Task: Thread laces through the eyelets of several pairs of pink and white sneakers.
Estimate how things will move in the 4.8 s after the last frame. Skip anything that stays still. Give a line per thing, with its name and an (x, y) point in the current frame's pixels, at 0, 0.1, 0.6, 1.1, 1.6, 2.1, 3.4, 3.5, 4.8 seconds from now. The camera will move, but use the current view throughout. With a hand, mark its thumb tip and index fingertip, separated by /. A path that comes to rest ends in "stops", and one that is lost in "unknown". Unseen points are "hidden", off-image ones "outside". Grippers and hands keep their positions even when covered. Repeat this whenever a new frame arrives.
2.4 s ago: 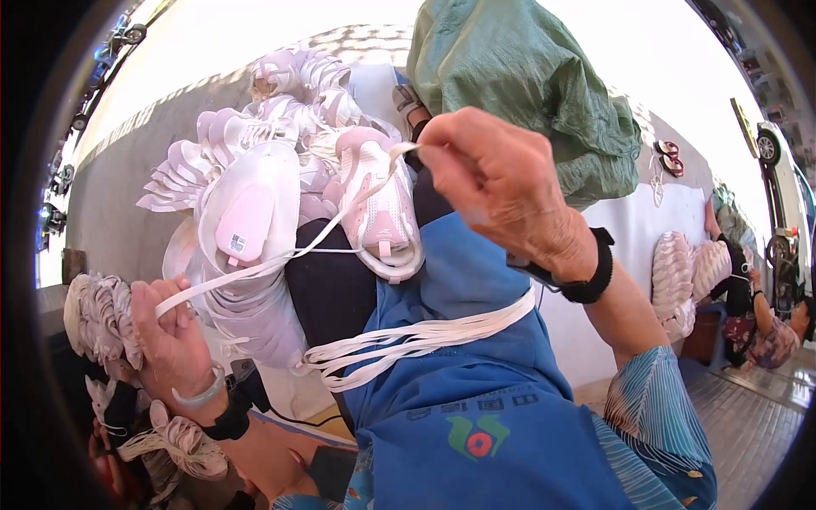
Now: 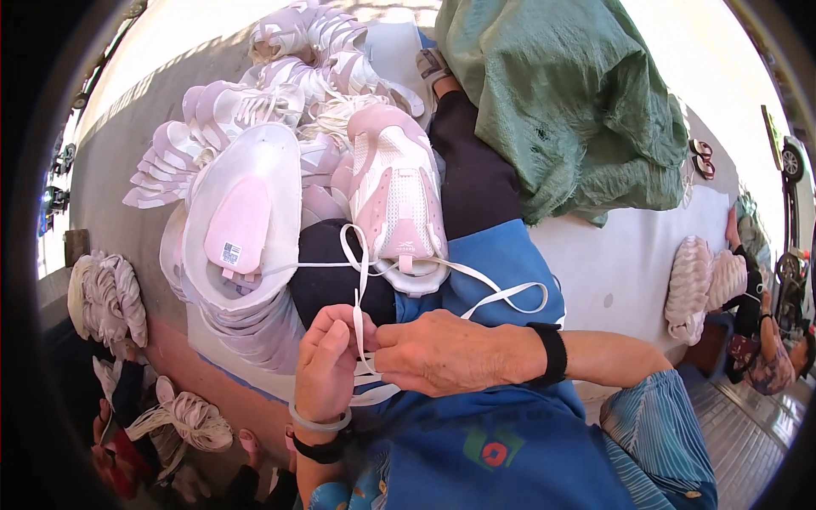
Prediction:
white flat shoelace: (383, 270) (386, 267) (401, 261) (439, 262) stops
left hand: (338, 323)/(362, 314) (343, 317)/(362, 307) (260, 259)/(269, 243) (390, 208)/(371, 185) (390, 189)/(381, 166) (398, 176)/(390, 167) (396, 171)/(389, 165) stops
right hand: (394, 381)/(403, 369) (402, 380)/(413, 369) (447, 198)/(432, 186) (430, 168)/(432, 167) (427, 173)/(433, 174) (429, 174)/(432, 173) (427, 169)/(431, 169) (427, 169)/(431, 170) (420, 166)/(422, 162)

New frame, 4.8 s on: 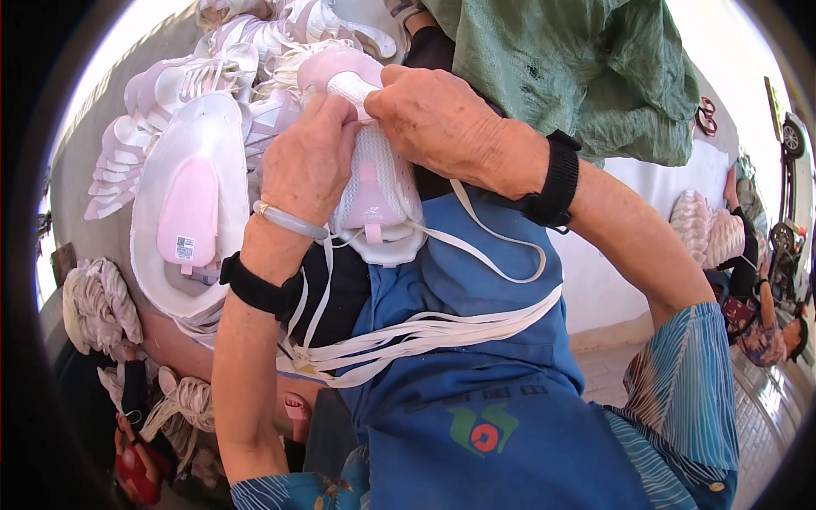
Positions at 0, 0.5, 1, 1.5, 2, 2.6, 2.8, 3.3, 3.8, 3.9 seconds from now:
pink and white sneaker upper: (365, 153) (364, 155) (363, 152) (362, 152) (361, 151) (359, 152) (357, 149) (347, 159) stops
white flat shoelace: (413, 226) (413, 226) (413, 227) (413, 227) (414, 226) (416, 230) (414, 224) (344, 244) (335, 184) (336, 184)
left hand: (356, 123)/(345, 121) (356, 120)/(344, 118) (355, 119)/(345, 119) (341, 131)/(334, 124) (341, 138)/(333, 127) (327, 127)/(321, 125) (285, 138)/(282, 141) (261, 194)/(279, 162) (297, 256)/(296, 231) (307, 260)/(302, 236)
right hand: (380, 117)/(383, 111) (383, 116)/(382, 113) (383, 127)/(382, 118) (382, 120)/(381, 116) (384, 124)/(383, 113) (385, 105)/(390, 97) (358, 117)/(345, 100) (338, 390)/(346, 382) (322, 269)/(310, 249) (329, 274)/(320, 257)

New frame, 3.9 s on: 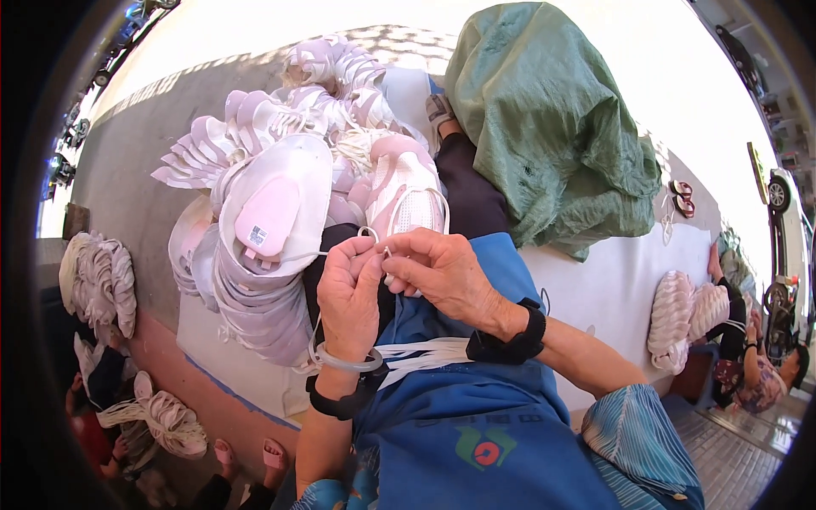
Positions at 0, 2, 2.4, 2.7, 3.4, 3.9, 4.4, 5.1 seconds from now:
white flat shoelace: (405, 210) (305, 247) (341, 246) (359, 231) (461, 230) (440, 185) (406, 196) (408, 191)
right hand: (390, 263)/(382, 256) (437, 241)/(439, 227) (427, 290)/(419, 254) (428, 297)/(424, 272) (742, 218)/(733, 215) (579, 188)/(567, 179) (435, 199)/(432, 193) (457, 192)/(450, 183)

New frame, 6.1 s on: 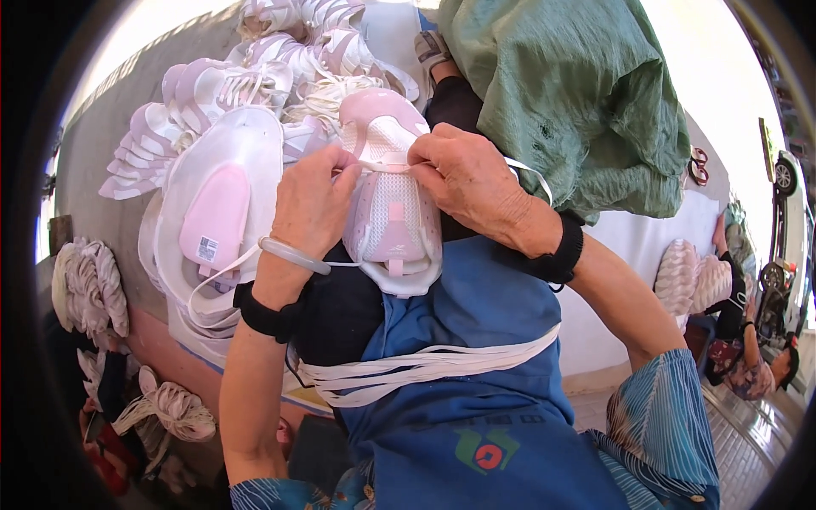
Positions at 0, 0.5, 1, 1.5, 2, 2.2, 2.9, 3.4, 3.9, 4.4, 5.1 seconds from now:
white flat shoelace: (385, 168) (395, 169) (395, 168) (394, 168) (391, 166) (393, 165) (390, 175) (404, 171) (416, 172) (415, 184) (388, 153)
left hand: (353, 166)/(344, 168) (356, 162)/(345, 162) (357, 163)/(347, 161) (366, 164)/(353, 161) (361, 164)/(350, 163) (367, 163)/(354, 162) (362, 203)/(358, 171) (390, 199)/(377, 155) (410, 188)/(397, 179) (416, 198)/(405, 188) (390, 190)/(384, 183)
right hand: (420, 168)/(424, 166) (439, 167)/(448, 170) (439, 165)/(447, 165) (430, 171)/(437, 170) (428, 166)/(434, 164) (426, 163)/(435, 161) (419, 210)/(435, 176) (434, 200)/(438, 183) (445, 196)/(445, 180) (441, 209)/(435, 195) (406, 193)/(402, 185)

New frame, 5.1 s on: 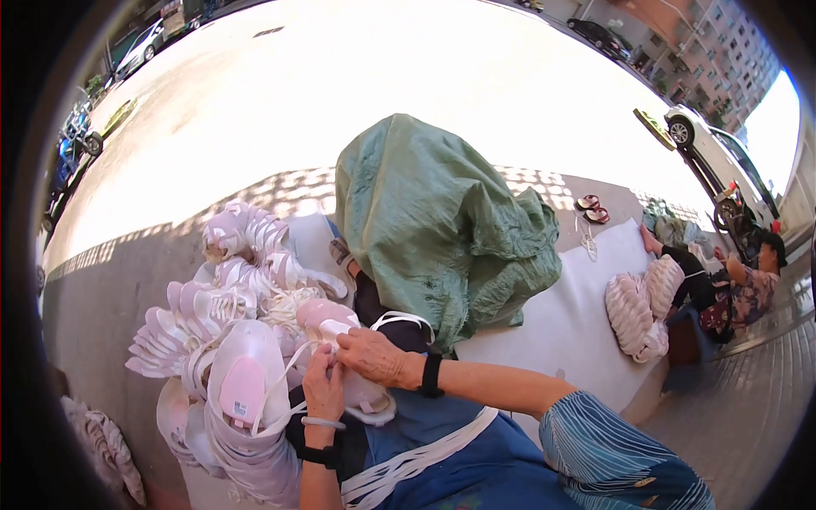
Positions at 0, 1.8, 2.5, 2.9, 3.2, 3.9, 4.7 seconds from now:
white flat shoelace: (331, 342) (344, 342) (322, 348) (333, 358) (341, 362) (439, 347) (349, 350)
left hand: (341, 364)/(336, 361) (324, 353)/(324, 342) (314, 325)/(292, 317) (321, 318)/(301, 313) (333, 319)/(318, 324) (312, 319)/(299, 326) (364, 406)/(371, 413)
right hand: (350, 363)/(347, 359) (361, 397)/(367, 395) (329, 337)/(332, 363) (361, 372)/(389, 389) (390, 384)/(422, 402) (606, 280)/(607, 304) (361, 356)/(366, 355)

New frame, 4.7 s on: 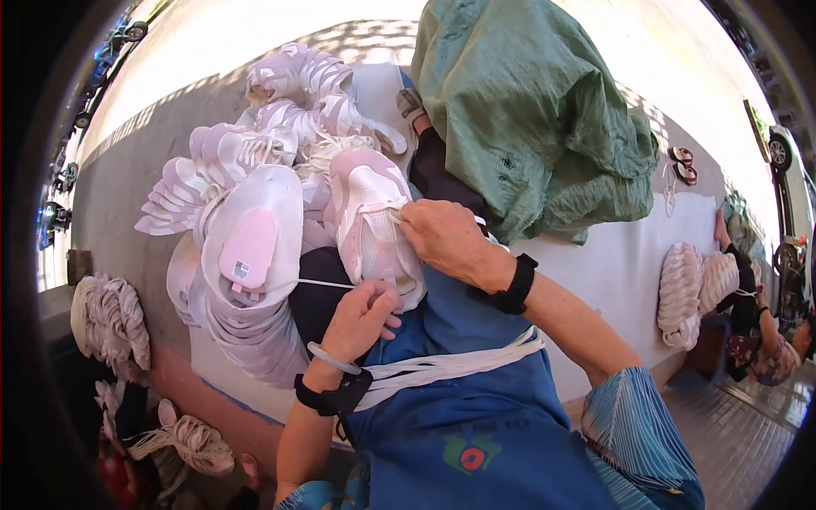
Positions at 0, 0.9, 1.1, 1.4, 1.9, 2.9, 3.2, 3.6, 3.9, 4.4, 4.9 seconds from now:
white flat shoelace: (393, 214) (398, 244) (400, 245) (402, 239) (404, 249) (310, 308) (301, 305) (322, 292) (318, 285) (403, 305) (416, 290)
left hand: (392, 289)/(398, 296) (375, 276)/(396, 281) (377, 271)/(393, 287) (370, 268)/(385, 290) (369, 276)/(391, 295) (225, 268)/(239, 261) (255, 314)/(278, 331) (281, 335)/(298, 348) (259, 336)/(279, 355) (436, 388)/(445, 410) (409, 368)/(424, 372)
right hand: (406, 225)/(412, 225) (403, 270)/(422, 247) (397, 281)/(423, 262) (414, 266)/(426, 259) (424, 272)/(433, 272) (500, 280)/(486, 293) (513, 314)/(495, 311) (563, 246)/(537, 262) (570, 223)/(541, 226) (411, 339)/(408, 336) (421, 325)/(417, 323)

